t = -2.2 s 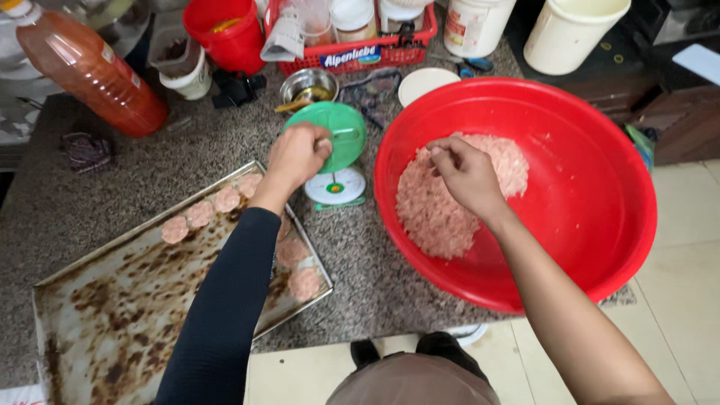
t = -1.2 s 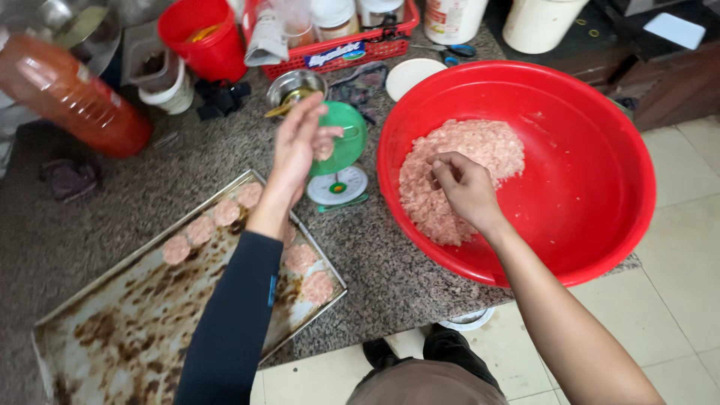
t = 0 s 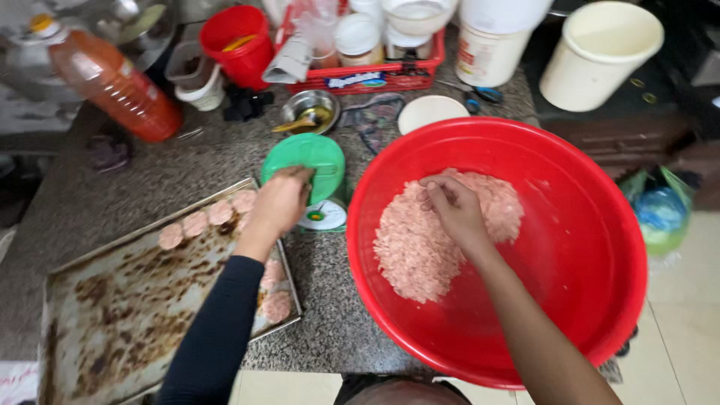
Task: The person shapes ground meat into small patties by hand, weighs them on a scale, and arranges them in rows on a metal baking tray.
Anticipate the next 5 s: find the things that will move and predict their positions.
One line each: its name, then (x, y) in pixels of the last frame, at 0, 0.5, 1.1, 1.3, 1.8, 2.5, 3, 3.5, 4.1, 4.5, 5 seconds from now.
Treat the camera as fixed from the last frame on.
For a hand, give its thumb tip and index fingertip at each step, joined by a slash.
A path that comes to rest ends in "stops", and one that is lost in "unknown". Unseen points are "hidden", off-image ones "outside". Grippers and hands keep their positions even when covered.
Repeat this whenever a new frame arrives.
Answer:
ground meat patty: (236, 217) (196, 246) (123, 274) (130, 278) (124, 266) (122, 268) (130, 253) (119, 263) (126, 265) (136, 265) (143, 225)
left hand: (309, 186)/(312, 169) (177, 243)/(192, 240) (113, 261)/(128, 258) (118, 267)/(134, 268) (120, 259)/(129, 258) (114, 258)/(128, 258) (121, 249)/(137, 246) (111, 248)/(122, 261) (112, 247)/(128, 260) (125, 259)/(142, 259) (157, 234)/(153, 219)
right hand: (431, 187)/(422, 185) (318, 183)/(310, 182) (200, 237)/(210, 233) (197, 243)/(199, 230) (196, 249)/(193, 233) (195, 250)/(193, 234) (198, 249)/(198, 234) (197, 247)/(195, 235) (195, 238)/(195, 231) stops

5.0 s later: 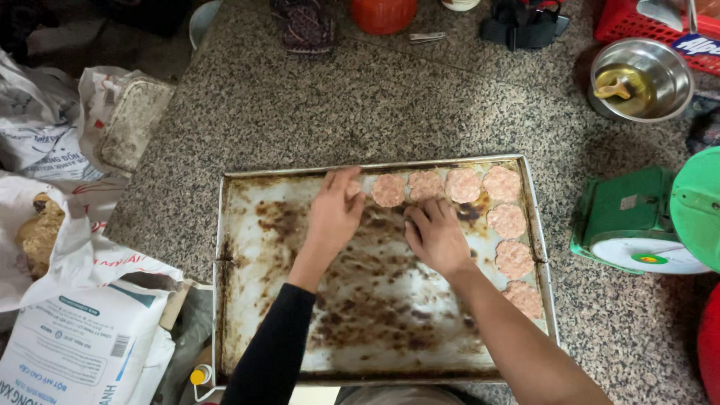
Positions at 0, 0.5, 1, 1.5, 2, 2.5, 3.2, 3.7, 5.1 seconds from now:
left hand: (357, 199)/(353, 176) (367, 206)/(357, 175) (377, 211)/(365, 182) (365, 215)/(356, 179) (378, 204)/(369, 173) (367, 223)/(361, 193) (357, 218)/(356, 184) (376, 217)/(369, 189) (372, 218)/(366, 189)

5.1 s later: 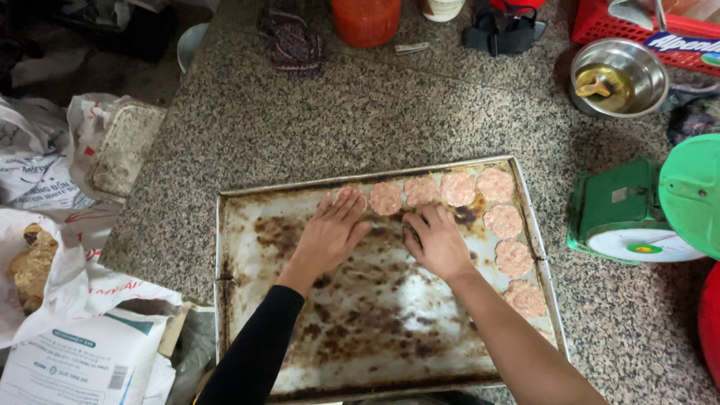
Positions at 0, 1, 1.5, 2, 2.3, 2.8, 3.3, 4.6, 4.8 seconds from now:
ground meat patty: (350, 200) (351, 202) (341, 215) stops
left hand: (366, 226)/(359, 198) (359, 242)/(347, 207) (327, 214)/(325, 191) (540, 260)/(542, 235) outside outside outside outside outside
right hand: (408, 234)/(406, 218) (408, 231)/(408, 217) (408, 239)/(411, 224) outside outside outside outside outside outside

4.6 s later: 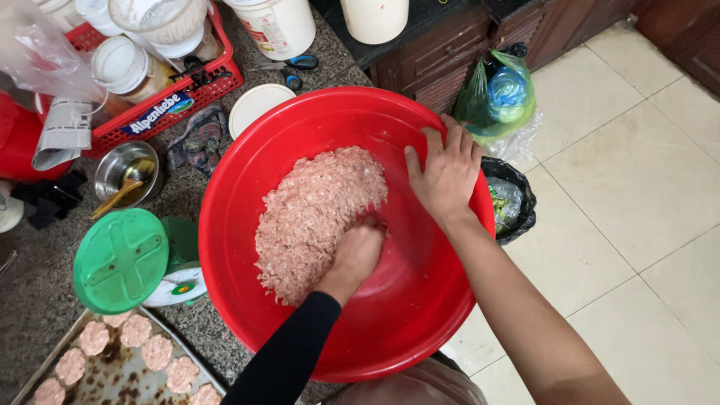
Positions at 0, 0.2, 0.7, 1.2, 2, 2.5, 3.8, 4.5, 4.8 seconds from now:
ground meat patty: hidden (378, 244) (389, 245) (397, 252) hidden hidden (123, 274) stops
left hand: (376, 235)/(383, 231) (377, 233)/(383, 233) (389, 235)/(384, 249) (387, 264)/(390, 246) (293, 256)/(299, 252) (252, 244)/(257, 225) (88, 259)/(96, 245) (269, 262)/(271, 259) (281, 257)/(283, 256)
right hand: (411, 149)/(428, 129) (410, 149)/(427, 130) (411, 148)/(426, 130) (411, 147)/(427, 131) (406, 151)/(420, 131) (298, 180)/(304, 160) (180, 254)/(189, 233) (314, 224)/(312, 213) (318, 221)/(319, 209)

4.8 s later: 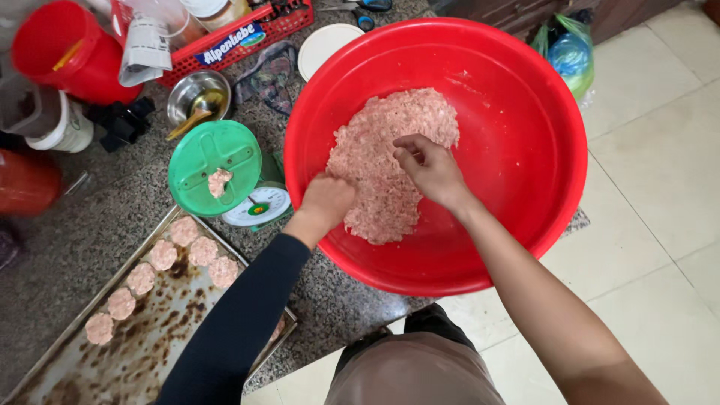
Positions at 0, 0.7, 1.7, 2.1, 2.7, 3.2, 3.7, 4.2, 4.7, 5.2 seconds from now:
ground meat patty: (219, 182) (219, 182) (227, 180) (222, 183) (176, 252) (141, 306) (76, 367) (90, 380) (82, 378) (59, 362)
left hand: (346, 193)/(346, 193) (342, 189)/(351, 182) (222, 190)/(219, 173) (200, 181)/(194, 169) (235, 187)/(234, 177) (116, 307)/(127, 297) (58, 372)/(69, 360) (60, 372)/(87, 377) (63, 382)/(78, 367) (39, 366)/(59, 349)
right hand: (398, 154)/(397, 144) (408, 138)/(402, 132) (336, 156)/(330, 147) (328, 152)/(324, 145) (309, 144)/(304, 139) (218, 198)/(213, 195) (135, 294)/(142, 288) (131, 309)/(137, 298) (131, 312)/(136, 303) (145, 308)/(143, 303)

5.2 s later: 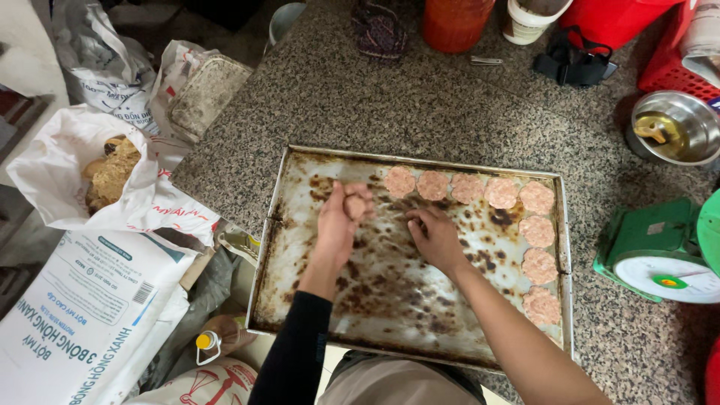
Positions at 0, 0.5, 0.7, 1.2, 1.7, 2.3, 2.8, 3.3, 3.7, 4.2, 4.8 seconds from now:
ground meat patty: (354, 207) (345, 223) (358, 209) (352, 212) (346, 215) (348, 214) (349, 208) (356, 203) hidden hidden hidden
left hand: (334, 188)/(360, 195) (327, 191)/(338, 217) (342, 190)/(360, 201) (334, 187)/(339, 216) (331, 192)/(347, 209) (335, 189)/(349, 206) (337, 182)/(358, 198) (347, 186)/(363, 193) (385, 185)/(382, 164) (388, 201)/(382, 178) (390, 195)/(385, 173)

